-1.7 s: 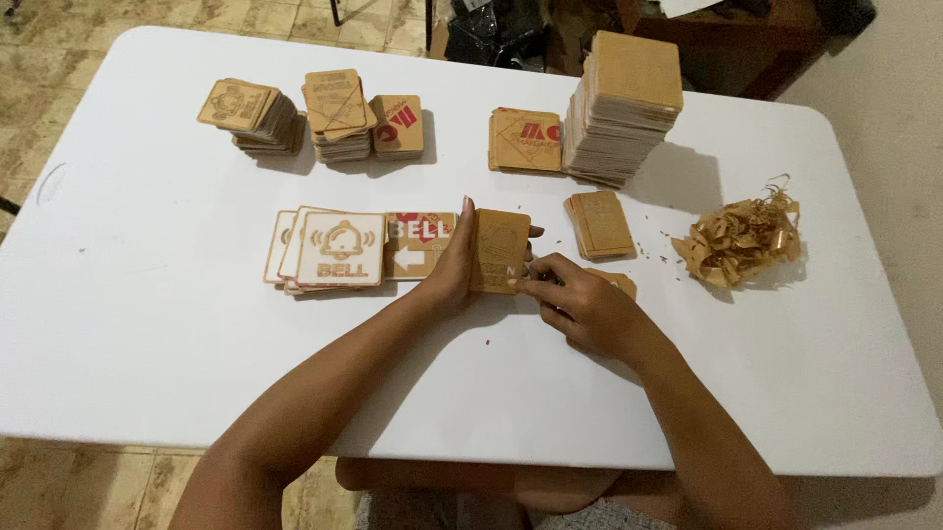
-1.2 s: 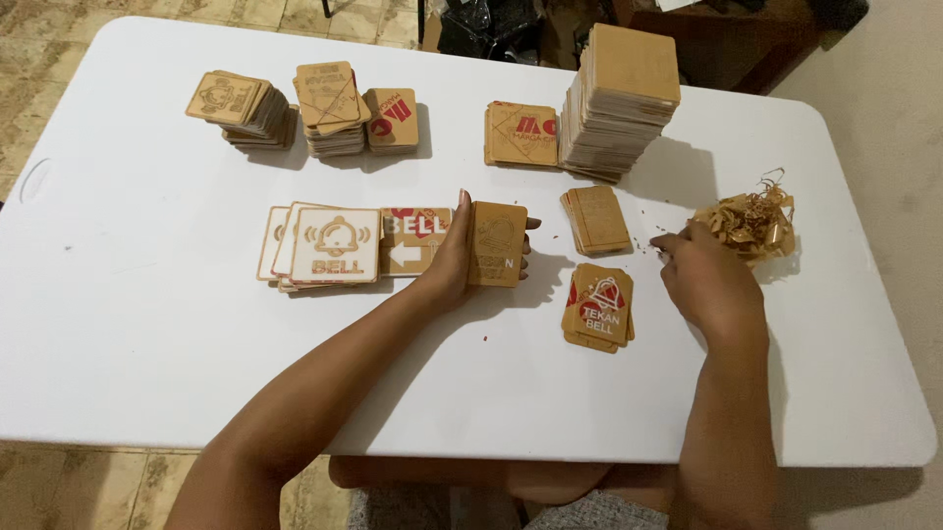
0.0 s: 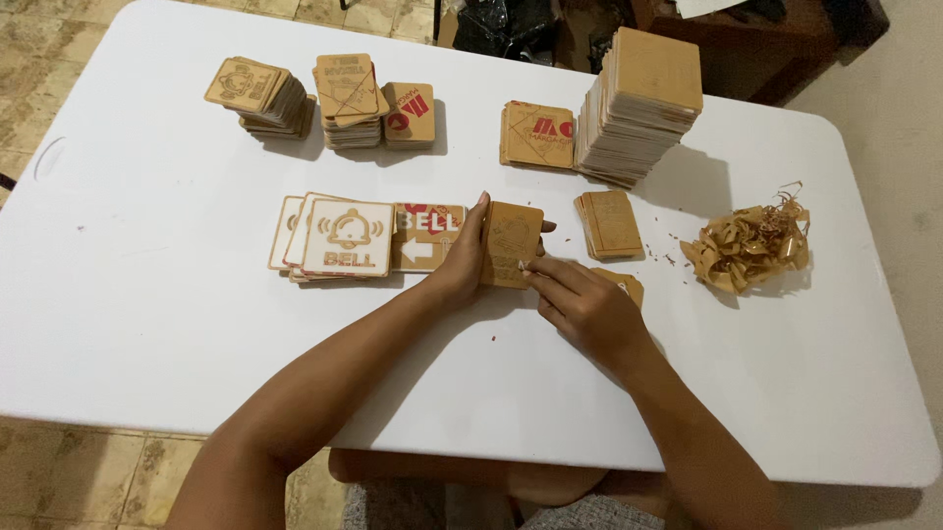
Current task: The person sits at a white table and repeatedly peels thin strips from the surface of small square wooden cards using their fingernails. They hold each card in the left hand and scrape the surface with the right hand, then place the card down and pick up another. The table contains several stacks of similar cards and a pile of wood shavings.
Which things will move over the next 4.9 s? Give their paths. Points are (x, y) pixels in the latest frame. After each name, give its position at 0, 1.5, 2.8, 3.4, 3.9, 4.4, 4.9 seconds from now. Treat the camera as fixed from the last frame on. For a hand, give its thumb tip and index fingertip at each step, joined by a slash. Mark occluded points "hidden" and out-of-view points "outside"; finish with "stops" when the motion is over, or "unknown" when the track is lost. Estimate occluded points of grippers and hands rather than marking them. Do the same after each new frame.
right hand: (541, 290)/(527, 284) (531, 300)/(514, 285) (641, 258)/(626, 225) (537, 291)/(522, 284) (534, 288)/(519, 277) (535, 284)/(519, 273) (614, 259)/(594, 231)

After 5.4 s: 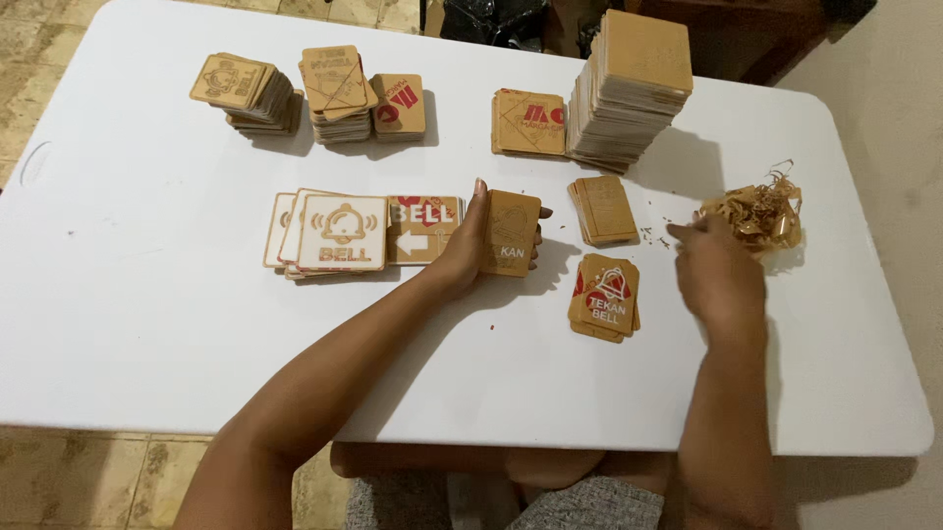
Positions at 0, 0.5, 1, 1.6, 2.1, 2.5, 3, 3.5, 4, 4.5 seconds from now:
right hand: (685, 254)/(671, 232) (528, 275)/(510, 262) (646, 236)/(632, 215) (654, 237)/(637, 199) (526, 277)/(512, 266) (525, 276)/(508, 265) (521, 278)/(508, 272) (521, 279)/(509, 275) (520, 280)/(506, 270) (524, 278)/(504, 263)

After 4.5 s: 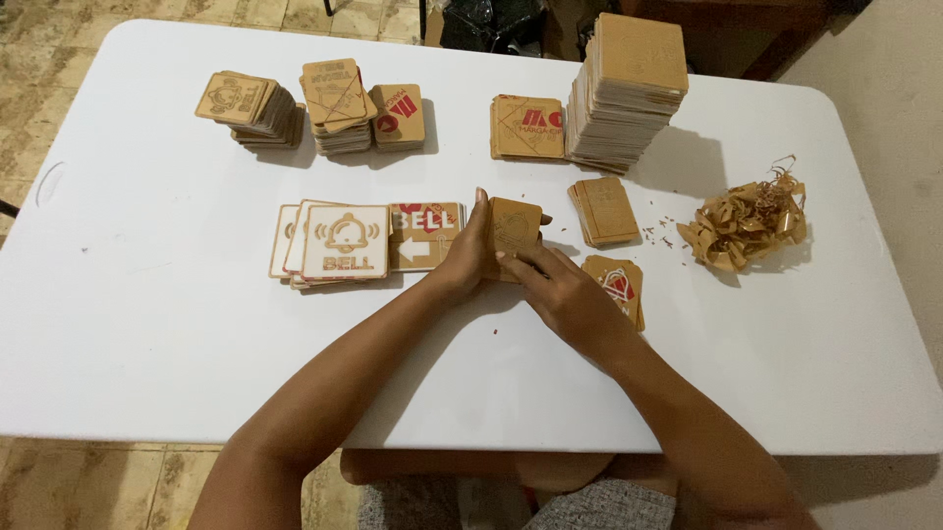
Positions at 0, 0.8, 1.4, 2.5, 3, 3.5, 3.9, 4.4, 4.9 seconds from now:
thin metal picking tool: hidden hidden (547, 273) (543, 279) (675, 223) (681, 222) hidden hidden hidden
left hand: (491, 194)/(547, 218) (491, 191)/(552, 217) (498, 177)/(535, 199) (477, 192)/(549, 211) (474, 190)/(550, 218) stops
right hand: (526, 281)/(505, 267) (528, 281)/(511, 268) (537, 265)/(513, 238) (532, 270)/(512, 257) (680, 231)/(676, 201) (689, 226)/(686, 189) (526, 278)/(511, 265) stops

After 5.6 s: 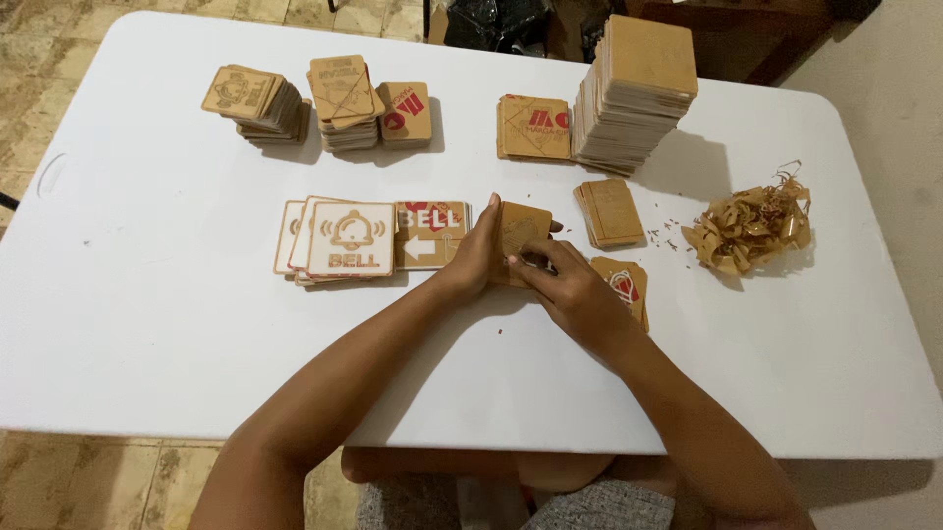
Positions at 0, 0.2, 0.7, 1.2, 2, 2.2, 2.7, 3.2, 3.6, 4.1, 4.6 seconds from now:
left hand: (515, 187)/(538, 205) (502, 196)/(559, 221) (500, 194)/(561, 226) (503, 190)/(564, 223) (505, 188)/(564, 225) (511, 187)/(568, 227) (497, 189)/(561, 223) (497, 189)/(563, 223) (496, 188)/(561, 223) (496, 188)/(562, 223) (489, 184)/(557, 220)
right hand: (528, 283)/(517, 274) (529, 280)/(515, 270) (528, 277)/(512, 268) (524, 277)/(509, 264) (525, 276)/(508, 261) (530, 279)/(510, 266) (667, 246)/(648, 221) (699, 240)/(690, 226) (706, 247)/(700, 226) (692, 236)/(713, 226) (609, 240)/(599, 215)

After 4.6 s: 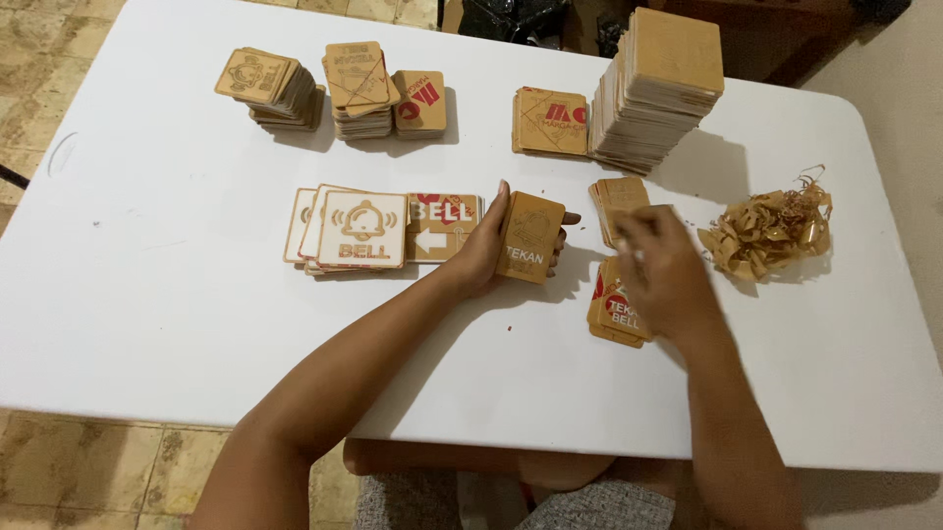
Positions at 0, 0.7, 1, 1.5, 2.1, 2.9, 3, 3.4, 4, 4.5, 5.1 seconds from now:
thin metal picking tool: hidden hidden hidden hidden hidden hidden hidden hidden hidden (617, 250) (785, 273)
left hand: (503, 179)/(571, 219) (506, 177)/(572, 212) (501, 178)/(572, 212) (511, 180)/(572, 211) (508, 179)/(570, 212) (530, 181)/(571, 218) (529, 185)/(569, 222) (535, 187)/(570, 227) (518, 184)/(564, 228) (513, 184)/(567, 227) (506, 183)/(570, 203)
right hand: (625, 241)/(614, 215) (573, 262)/(559, 253) (568, 265)/(554, 257) (565, 266)/(553, 260) (567, 264)/(549, 252) (567, 261)/(547, 252) (565, 258)/(546, 249) (574, 257)/(553, 248) (595, 240)/(573, 227) (603, 244)/(584, 230) (745, 253)/(732, 227)

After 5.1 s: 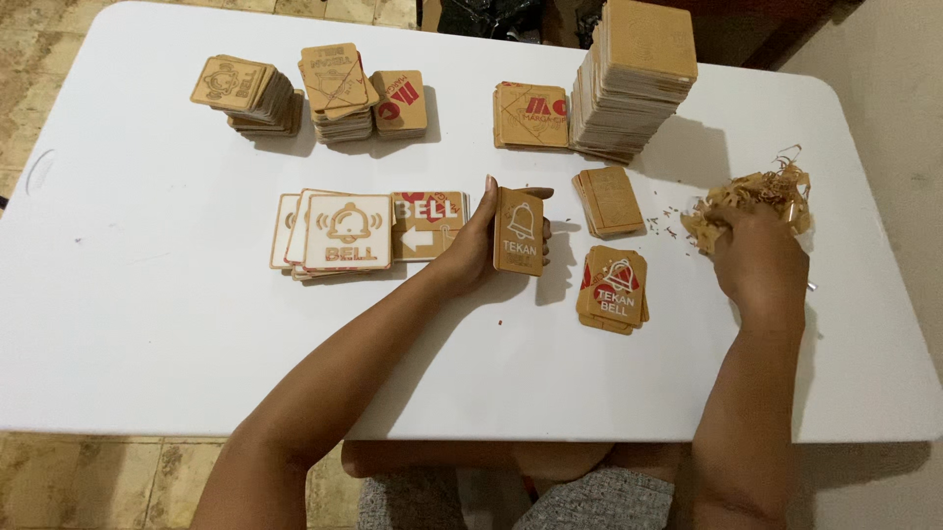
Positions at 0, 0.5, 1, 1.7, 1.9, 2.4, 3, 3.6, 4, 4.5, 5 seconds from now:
pile of brown peeled shavings: (751, 206) (747, 204) (724, 196) stops
left hand: (489, 177)/(554, 195) (504, 184)/(560, 199) (503, 185)/(558, 201) (512, 195)/(543, 214) (519, 184)/(558, 214) (519, 185)/(555, 216) (520, 185)/(551, 204) (522, 188)/(557, 208) (521, 186)/(558, 212) (520, 193)/(549, 207) (523, 191)/(555, 216)
right hand: (728, 236)/(714, 211) (749, 208)/(740, 187) (715, 207)/(700, 179) (547, 242)/(536, 237) (551, 243)/(538, 237) (544, 246)/(534, 238) (541, 245)/(532, 236) (546, 246)/(538, 240) (543, 245)/(537, 242) (542, 247)/(534, 241) (547, 243)/(530, 229)

